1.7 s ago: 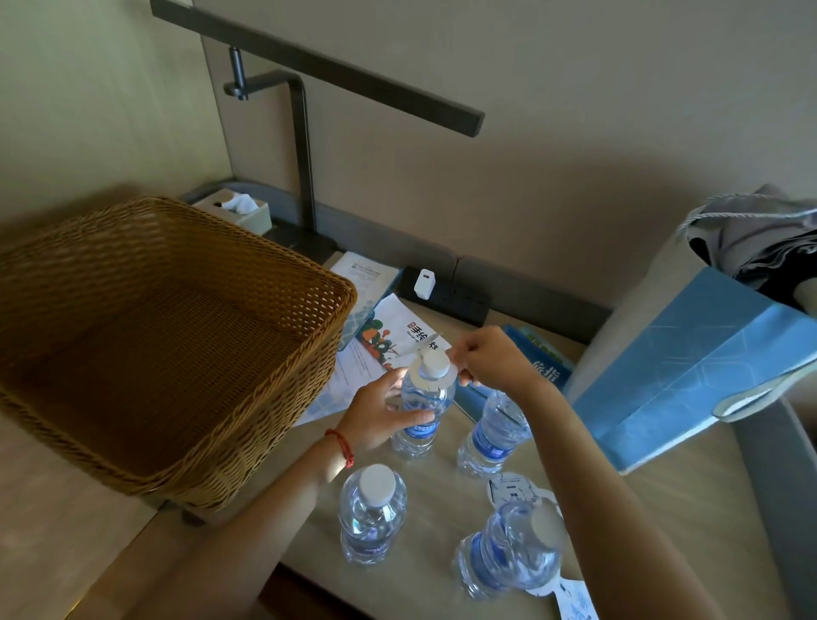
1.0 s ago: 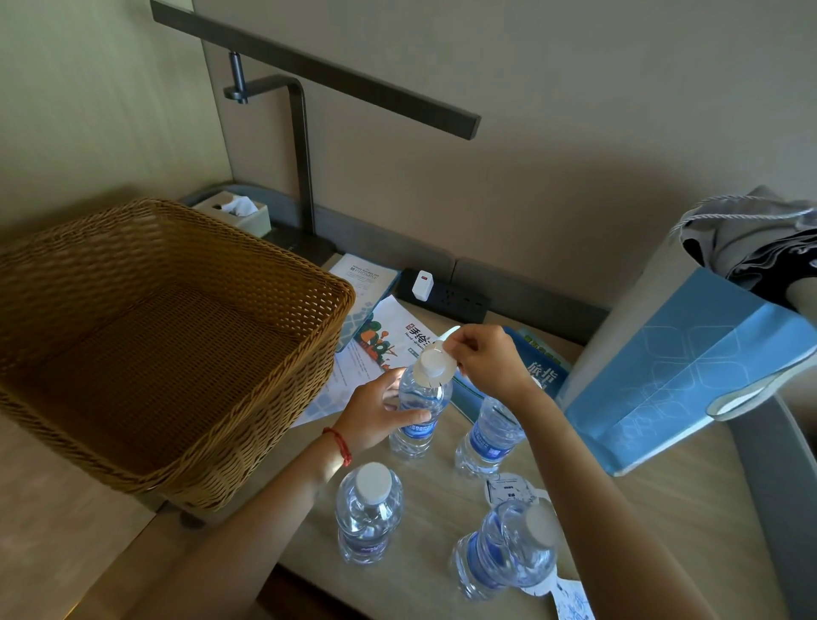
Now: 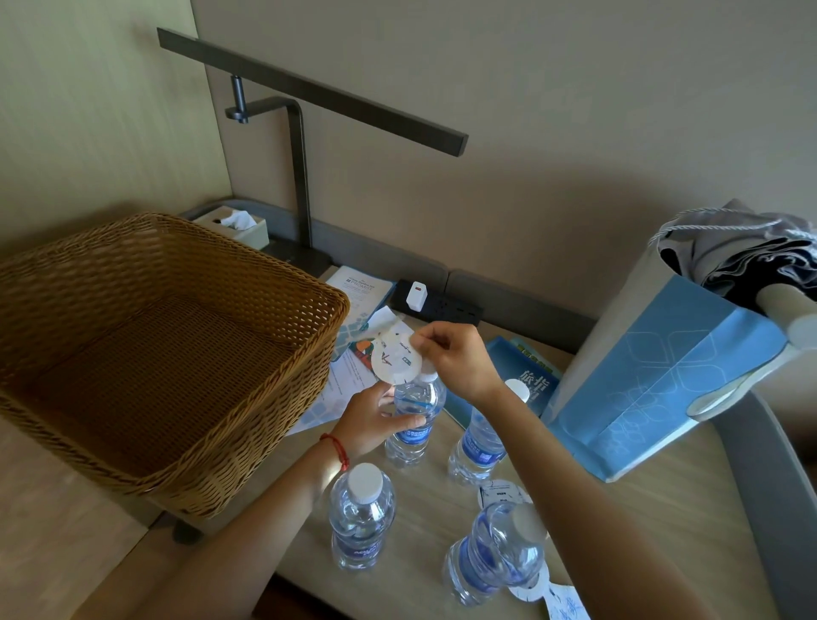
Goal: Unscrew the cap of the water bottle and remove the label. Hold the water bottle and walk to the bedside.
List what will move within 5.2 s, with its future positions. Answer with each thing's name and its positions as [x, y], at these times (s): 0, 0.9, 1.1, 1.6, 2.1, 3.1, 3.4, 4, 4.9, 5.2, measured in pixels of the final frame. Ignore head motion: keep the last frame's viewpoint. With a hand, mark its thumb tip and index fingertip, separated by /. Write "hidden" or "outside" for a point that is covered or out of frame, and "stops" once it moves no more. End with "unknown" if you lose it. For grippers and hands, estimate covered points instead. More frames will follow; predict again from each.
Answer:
clear water bottle with blue label: [493, 556] [493, 556] [493, 556] [493, 556] [494, 551] [465, 523] [466, 523] [473, 533] outside outside
clear water bottle with blue label: [485, 437] [485, 437] [485, 437] [485, 437] [485, 437] [492, 430] [491, 430] [513, 449] [559, 572] outside
white paper bottle-neck tag: [396, 353] [552, 394] [582, 427] [553, 527] [543, 531] stops
left hand: [424, 417]/[416, 381] [414, 401]/[415, 374] [454, 424]/[453, 391] [489, 540]/[478, 499] [533, 566]/[492, 496] [514, 537]/[459, 475] [509, 534]/[466, 475] [516, 538]/[483, 489] [425, 596]/[417, 573] outside
right hand: [412, 337]/[407, 345] [577, 392]/[570, 402] [606, 431]/[601, 446] [581, 534]/[582, 557] [580, 569]/[573, 576] [492, 436]/[503, 395] [483, 435]/[497, 388] [504, 450]/[515, 417] [556, 508]/[547, 494] [409, 619]/[400, 597]

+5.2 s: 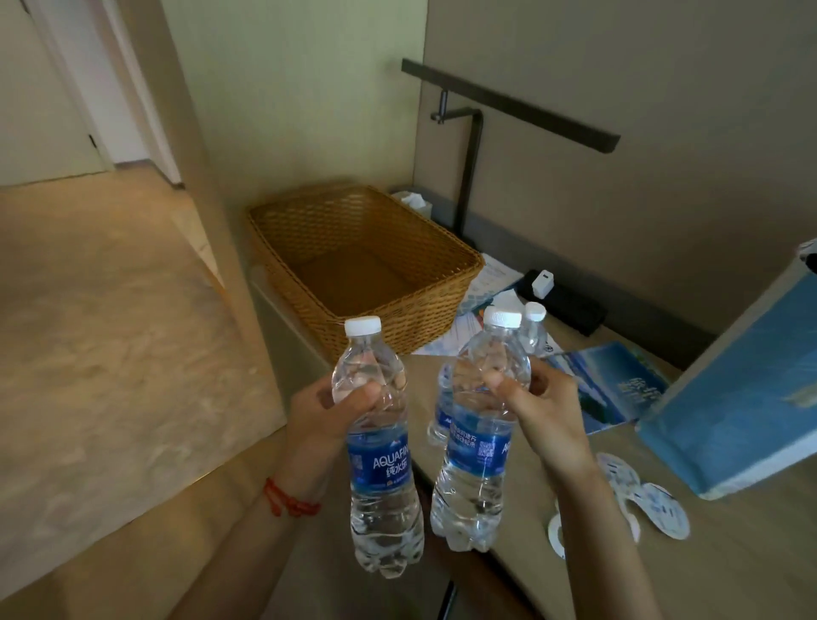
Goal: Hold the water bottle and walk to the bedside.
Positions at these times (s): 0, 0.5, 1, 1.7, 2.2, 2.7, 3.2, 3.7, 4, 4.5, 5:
clear water bottle with blue label: [378, 447] [108, 472] outside outside outside hidden hidden hidden hidden hidden hidden
clear water bottle with blue label: [481, 431] [181, 444] outside outside outside hidden hidden hidden hidden hidden hidden
left hand: [376, 384]/[378, 374] [104, 406]/[120, 389] outside outside unknown
right hand: [484, 371]/[481, 365] [235, 373]/[229, 373] [31, 383]/[14, 381] outside outside unknown

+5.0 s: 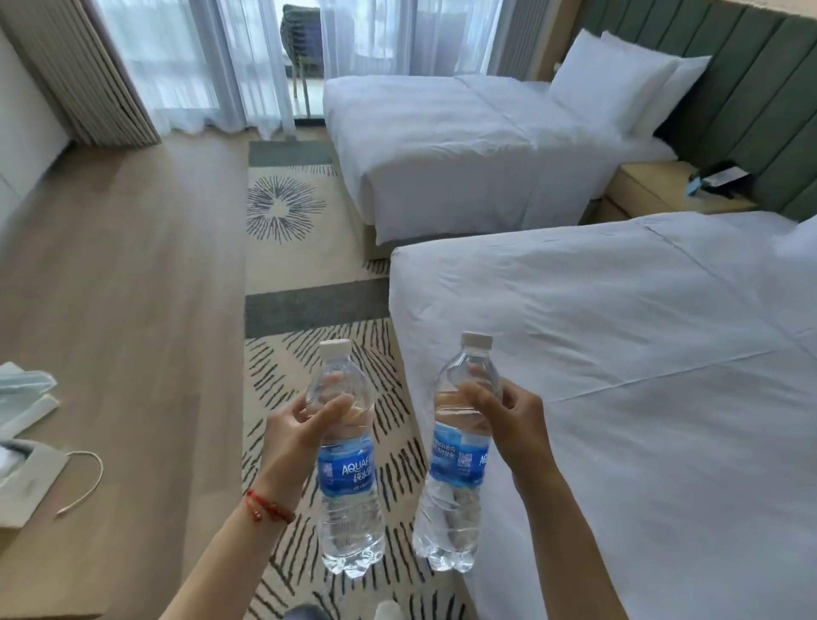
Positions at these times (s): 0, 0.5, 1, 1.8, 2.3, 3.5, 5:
clear water bottle with blue label: [345, 459] [293, 289] [271, 192] [335, 130] [363, 98] [498, 100] [655, 102]
clear water bottle with blue label: [458, 453] [365, 280] [333, 193] [377, 129] [394, 106] [519, 114] [679, 110]
left hand: [356, 413]/[347, 394] [299, 238]/[293, 250] [272, 148]/[274, 163] [342, 98]/[340, 105] [371, 71]/[374, 78] [516, 76]/[513, 87] [674, 82]/[671, 93]
right hand: [458, 388]/[461, 393] [360, 229]/[365, 242] [326, 151]/[333, 161] [377, 95]/[380, 104] [399, 77]/[403, 84] [538, 87]/[536, 95] [696, 89]/[693, 97]

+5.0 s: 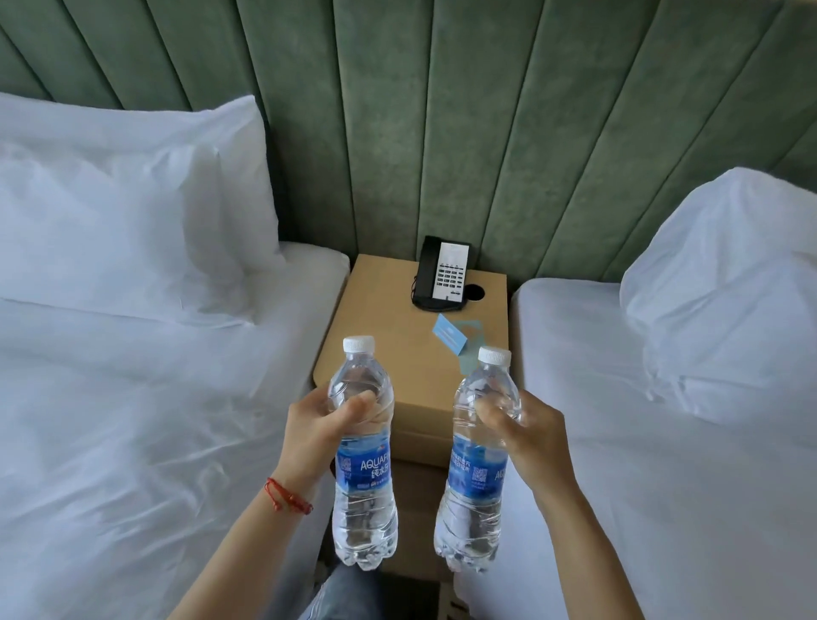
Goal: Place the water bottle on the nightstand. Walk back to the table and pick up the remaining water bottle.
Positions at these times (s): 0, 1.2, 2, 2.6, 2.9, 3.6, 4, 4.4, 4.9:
clear water bottle with blue label: [363, 454] [358, 269] [356, 289] [357, 292] [360, 295] [360, 295] [360, 295] hidden hidden
clear water bottle with blue label: [477, 460] [413, 279] [420, 295] [420, 301] [422, 302] [422, 302] [422, 302] hidden hidden
left hand: [374, 398]/[373, 391] [369, 261]/[357, 251] [365, 289]/[354, 272] [365, 297]/[356, 276] [351, 291]/[341, 290] [339, 344]/[324, 340] [281, 485]/[252, 492] outside unknown
right hand: [479, 399]/[476, 404] [397, 269]/[414, 255] [408, 291]/[421, 271] [407, 298]/[422, 280] [421, 297]/[433, 292] [394, 311]/[391, 303] [330, 387]/[317, 374] outside outside

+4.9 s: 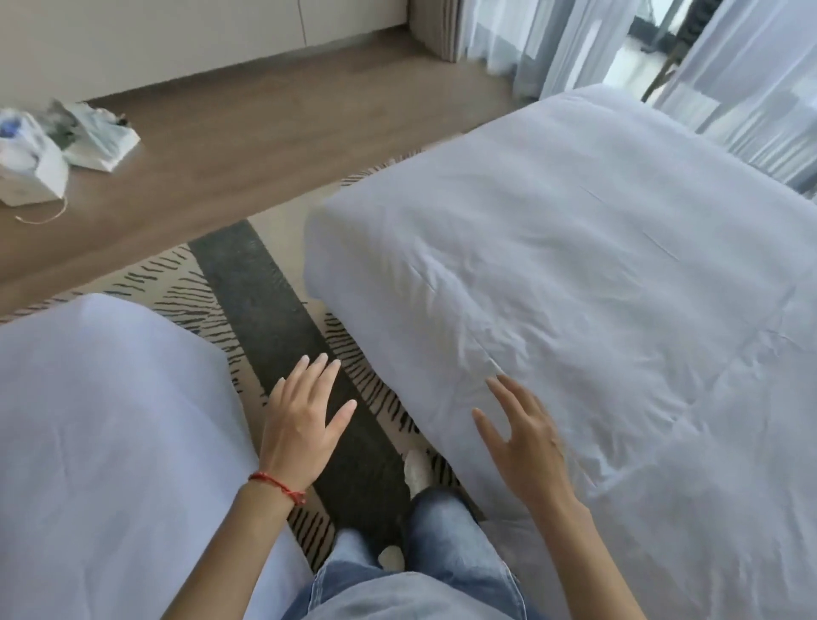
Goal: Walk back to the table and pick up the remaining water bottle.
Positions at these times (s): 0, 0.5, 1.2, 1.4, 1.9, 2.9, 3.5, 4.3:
left hand: [357, 390]/[337, 369] [270, 257]/[245, 235] [42, 107]/[44, 143] outside outside outside outside outside
right hand: [475, 413]/[487, 379] [354, 212]/[355, 194] [133, 98]/[141, 96] [78, 68]/[87, 70] outside outside outside outside

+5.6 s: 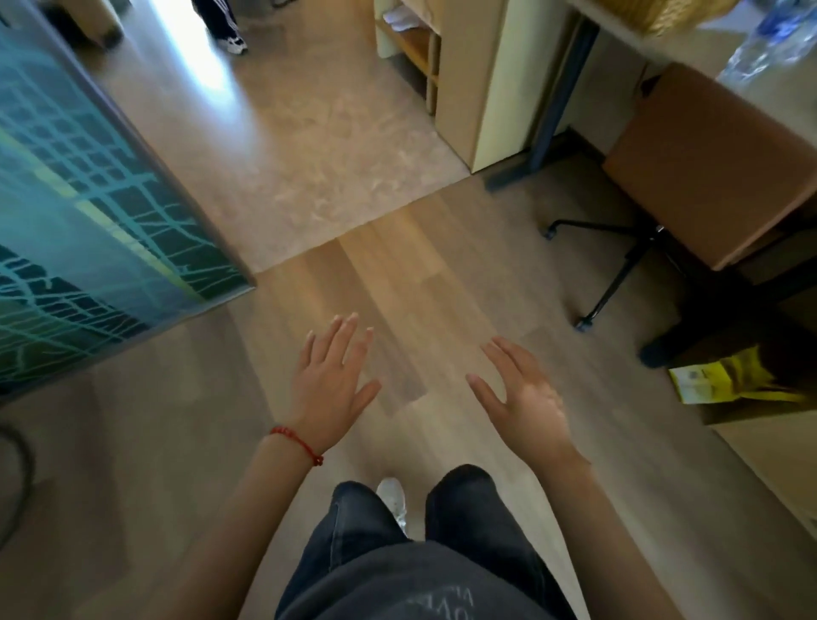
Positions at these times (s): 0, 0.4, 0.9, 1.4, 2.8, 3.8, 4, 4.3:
left hand: [382, 372]/[364, 324] [467, 243]/[445, 227] [564, 147]/[547, 139] [629, 72]/[641, 49] outside outside outside outside
right hand: [472, 380]/[484, 349] [537, 268]/[551, 251] [630, 179]/[647, 170] [694, 99]/[716, 95] outside outside outside outside

